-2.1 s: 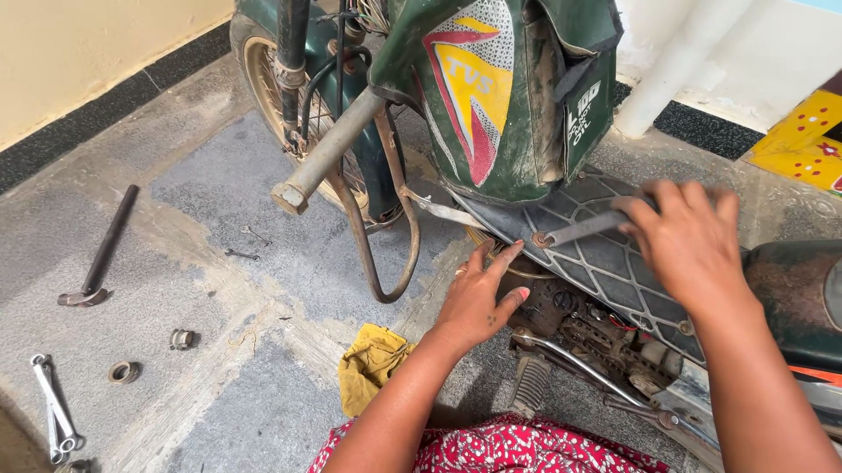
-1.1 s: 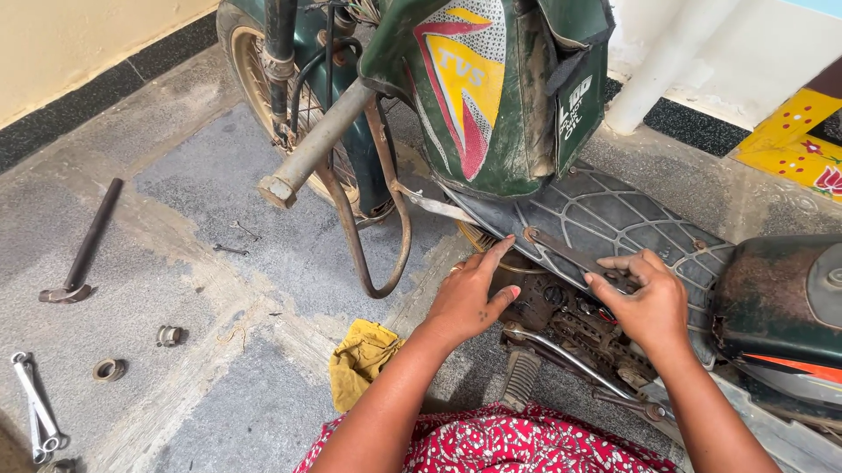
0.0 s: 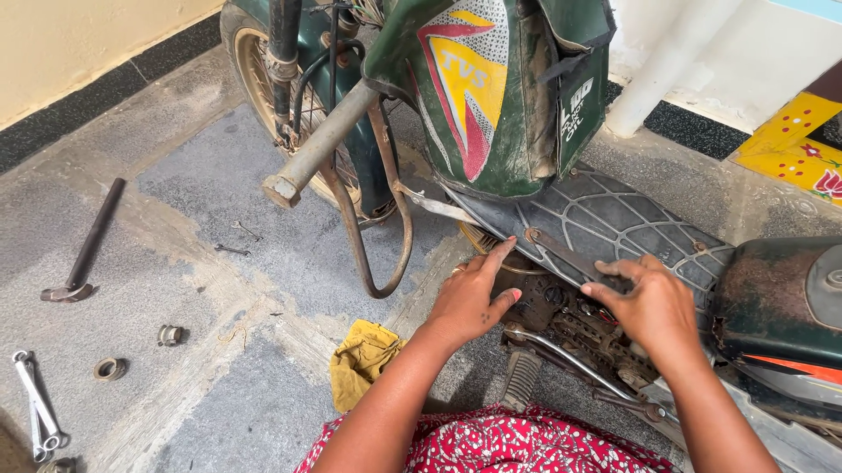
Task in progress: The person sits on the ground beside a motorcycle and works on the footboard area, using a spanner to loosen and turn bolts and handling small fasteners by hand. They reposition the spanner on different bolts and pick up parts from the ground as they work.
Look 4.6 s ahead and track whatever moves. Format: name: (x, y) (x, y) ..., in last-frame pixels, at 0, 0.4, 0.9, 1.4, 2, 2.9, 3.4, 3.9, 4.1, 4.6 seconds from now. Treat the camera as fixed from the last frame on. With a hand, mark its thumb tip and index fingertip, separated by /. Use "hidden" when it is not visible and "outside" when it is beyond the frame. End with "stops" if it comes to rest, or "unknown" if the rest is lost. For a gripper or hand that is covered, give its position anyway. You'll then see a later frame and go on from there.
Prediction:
flat dark metal spanner: (579, 260) (583, 231) (597, 211) (609, 234) stops
left hand: (518, 296)/(510, 237) (522, 298)/(511, 236) (522, 290)/(518, 235) (533, 241)/(534, 224) (540, 232)/(530, 222) stops
right hand: (586, 291)/(605, 266) (598, 247)/(602, 221) (617, 232)/(631, 211) (617, 253)/(635, 240) stops

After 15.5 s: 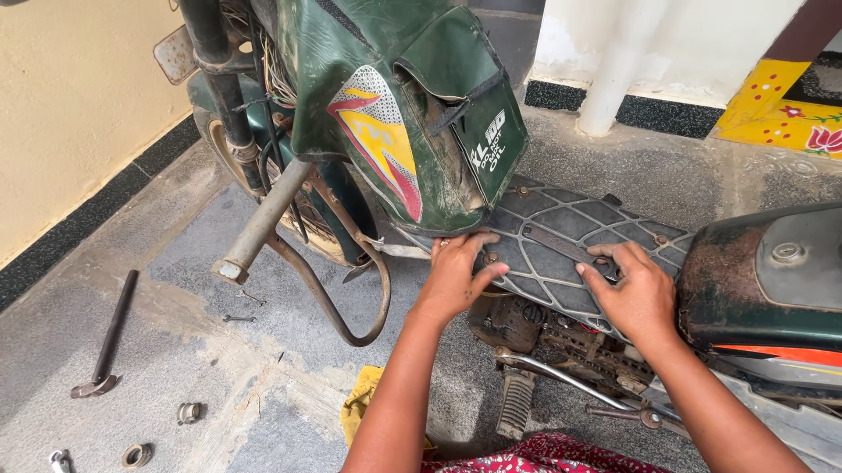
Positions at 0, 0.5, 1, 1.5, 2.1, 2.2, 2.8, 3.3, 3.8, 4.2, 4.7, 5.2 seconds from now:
flat dark metal spanner: (567, 248) (566, 248) (566, 248) (568, 250) (575, 248) (573, 247) (573, 246) (573, 246) (572, 244) (572, 246) (566, 245) (560, 230)
small rusty bolt: (491, 256) (492, 258) (493, 260) (495, 262) (495, 262) (496, 259) (498, 259) (503, 263) (488, 281) (477, 295) (463, 311) (441, 335)
left hand: (507, 269)/(492, 246) (506, 265)/(489, 251) (503, 261)/(489, 252) (488, 249)/(488, 244) (467, 262)/(461, 276) (484, 257)/(474, 273) (507, 258)/(478, 266) (502, 265)/(472, 250) (500, 263)/(484, 253) (497, 263)/(477, 250) (461, 285)/(464, 291) (432, 303)/(444, 302)
right hand: (580, 270)/(595, 254) (580, 270)/(594, 255) (579, 270)/(594, 255) (581, 270)/(595, 254) (585, 267)/(599, 251) (585, 266)/(599, 250) (584, 266)/(598, 251) (585, 265)/(599, 251) (583, 264)/(597, 248) (583, 264)/(594, 249) (578, 262)/(590, 247) (578, 246)/(584, 227)

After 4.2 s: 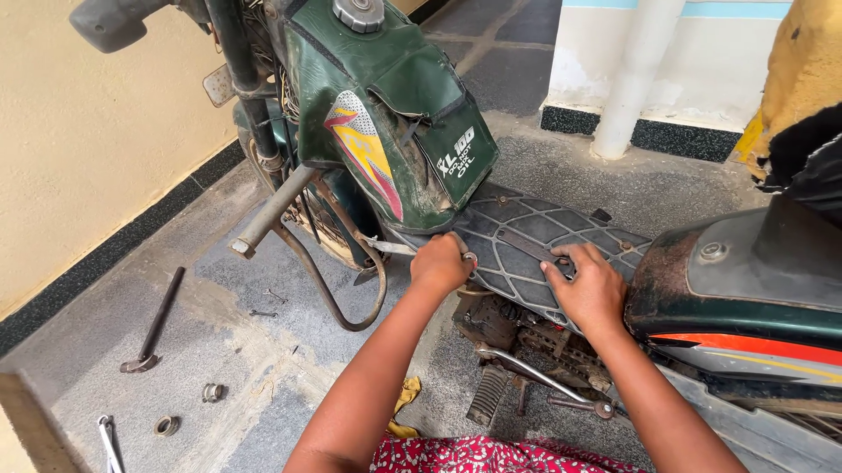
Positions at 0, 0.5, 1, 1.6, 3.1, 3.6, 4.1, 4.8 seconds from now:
flat dark metal spanner: (534, 250) (529, 249) (524, 235) (523, 245) stops
small rusty bolt: (444, 284) (432, 299) (412, 319) hidden (404, 305) (404, 303) (397, 324) (445, 351)
left hand: (472, 264)/(456, 252) (435, 279)/(439, 285) (410, 293)/(421, 295) (406, 320)/(407, 304) (406, 316)/(408, 298) (406, 309)/(412, 299) (391, 298)/(405, 292) (440, 335)/(473, 340)
right hand: (544, 267)/(556, 255) (540, 265)/(552, 253) (540, 250)/(547, 234) (537, 267)/(545, 256) (517, 417)/(509, 412) unknown

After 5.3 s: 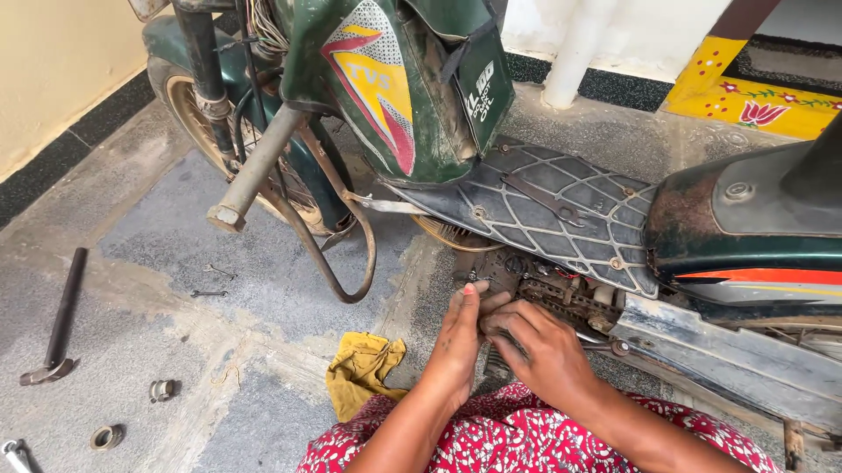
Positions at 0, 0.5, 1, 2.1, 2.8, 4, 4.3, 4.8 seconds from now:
flat dark metal spanner: (542, 197) (542, 197) (542, 197) (542, 197) (542, 197) (511, 183) (508, 177) (521, 150)
left hand: (468, 288)/(490, 286) (478, 297)/(503, 299) (493, 315)/(507, 308) (595, 390)/(609, 359) (505, 321)/(503, 308) (485, 308)/(479, 287) (490, 314)/(487, 291) (488, 313)/(487, 294)
right hand: (495, 341)/(491, 326) (492, 353)/(490, 336) (501, 358)/(502, 346) (699, 461)/(714, 454) outside (520, 197)/(530, 178) (524, 187)/(529, 174) (524, 159)/(526, 146)

